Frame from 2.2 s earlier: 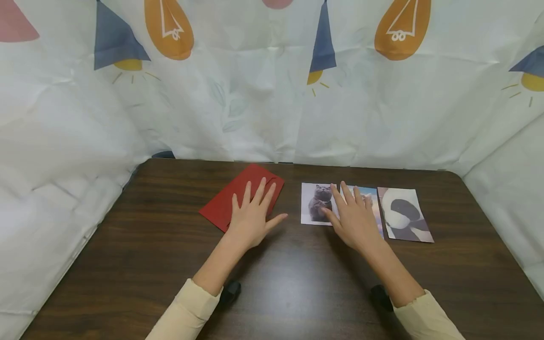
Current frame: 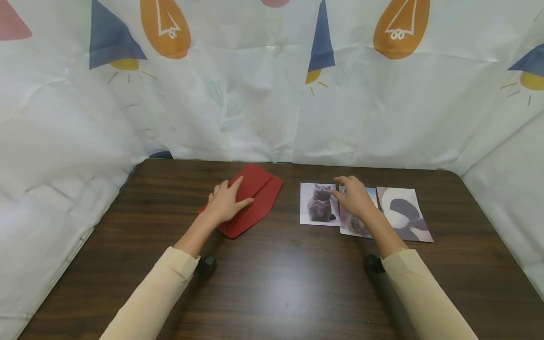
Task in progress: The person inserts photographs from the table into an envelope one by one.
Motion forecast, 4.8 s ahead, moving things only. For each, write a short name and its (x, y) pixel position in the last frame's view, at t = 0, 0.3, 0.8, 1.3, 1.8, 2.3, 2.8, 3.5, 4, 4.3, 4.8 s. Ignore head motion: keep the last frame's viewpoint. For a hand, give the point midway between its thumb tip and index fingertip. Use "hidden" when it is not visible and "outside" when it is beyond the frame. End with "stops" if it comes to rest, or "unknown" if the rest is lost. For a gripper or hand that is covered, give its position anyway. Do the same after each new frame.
left hand: (238, 188) (238, 185) (238, 185) (238, 185) (236, 185) (236, 185) (236, 185) (235, 183) (236, 181) stops

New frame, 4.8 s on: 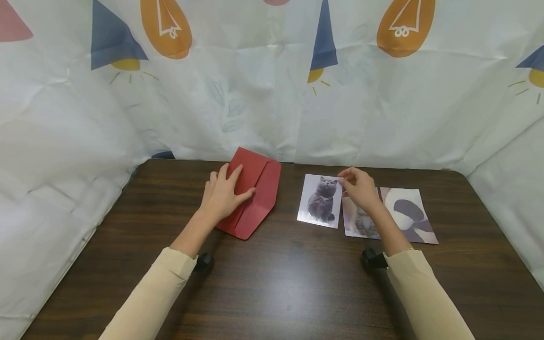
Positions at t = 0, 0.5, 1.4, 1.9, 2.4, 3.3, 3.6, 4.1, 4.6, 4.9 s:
red envelope: (247, 193) (250, 189) (256, 186) (257, 186) (261, 184) (268, 182) (271, 182) (275, 181) (278, 179) (281, 178)
gray cat photo with white background: (320, 200) (320, 200) (320, 198) (318, 199) (317, 198) (313, 197) (313, 196) stops
left hand: (238, 177) (240, 173) (246, 170) (247, 170) (249, 169) (257, 168) (259, 167) (263, 167) (267, 166) (269, 165)

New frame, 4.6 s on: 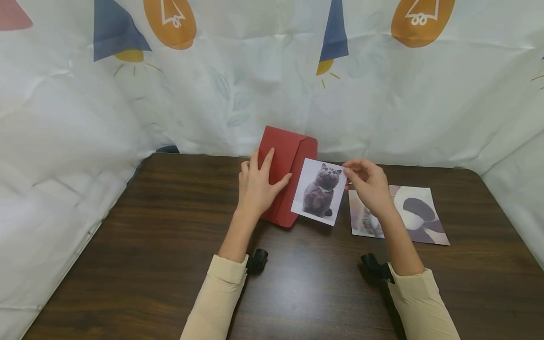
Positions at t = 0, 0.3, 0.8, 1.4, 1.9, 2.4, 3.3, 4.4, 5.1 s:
red envelope: (284, 176) (287, 175) (289, 176) (291, 178) (289, 177) (290, 177) (291, 178) (296, 179) (299, 180)
gray cat photo with white background: (320, 191) (319, 189) (317, 189) (317, 190) (315, 191) (311, 192) (309, 193) (306, 195) (301, 195)
left hand: (272, 162) (275, 161) (277, 162) (280, 165) (278, 164) (279, 165) (280, 165) (287, 167) (290, 168)
right hand: (337, 168) (336, 167) (335, 167) (335, 169) (333, 169) (328, 170) (325, 172) (321, 174) (317, 175)

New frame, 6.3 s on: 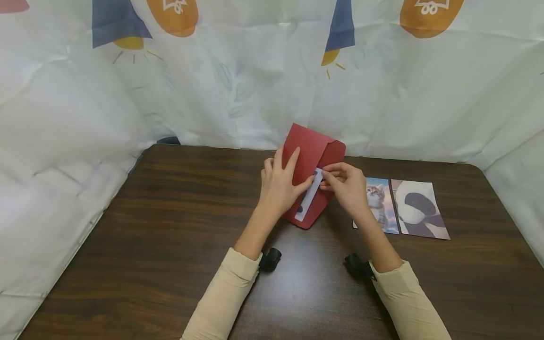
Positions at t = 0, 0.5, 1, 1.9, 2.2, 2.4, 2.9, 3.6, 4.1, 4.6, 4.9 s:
right hand: (316, 172) (314, 173) (314, 173) (312, 172) (312, 172) (312, 172) (309, 174) (309, 172) (310, 172) (322, 165) (334, 163)

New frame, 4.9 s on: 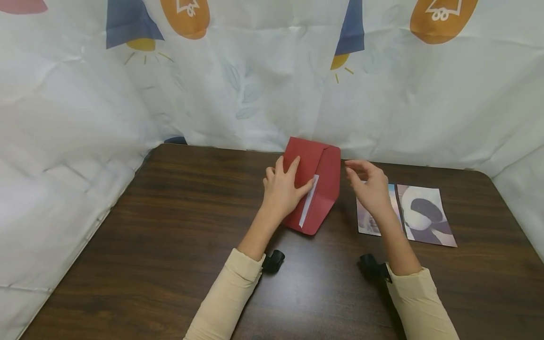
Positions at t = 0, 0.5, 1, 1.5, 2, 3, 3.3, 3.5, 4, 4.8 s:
right hand: (341, 166) (351, 165) (362, 165) (372, 166) (380, 168) (387, 177) (388, 179) (388, 181) (388, 186) (388, 191)

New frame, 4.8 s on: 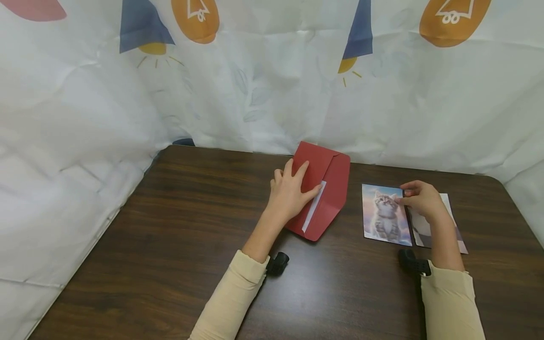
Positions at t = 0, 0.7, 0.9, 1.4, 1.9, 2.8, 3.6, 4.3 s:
red envelope: (314, 190) (314, 190) (314, 189) (313, 189) (313, 189) (312, 186) (309, 183) (306, 180)
gray cat photo with white background: (314, 206) (314, 206) (313, 205) (312, 205) (312, 205) (310, 202) (308, 200) (305, 197)
tabby kitten photo with pastel background: (385, 214) (384, 215) (384, 215) (382, 215) (381, 214) (376, 213) (370, 210) (368, 206)
left hand: (306, 174) (306, 173) (306, 173) (305, 172) (304, 171) (303, 170) (300, 168) (296, 166)
right hand: (396, 194) (394, 190) (395, 189) (397, 188) (396, 187) (393, 184) (389, 180) (392, 177)

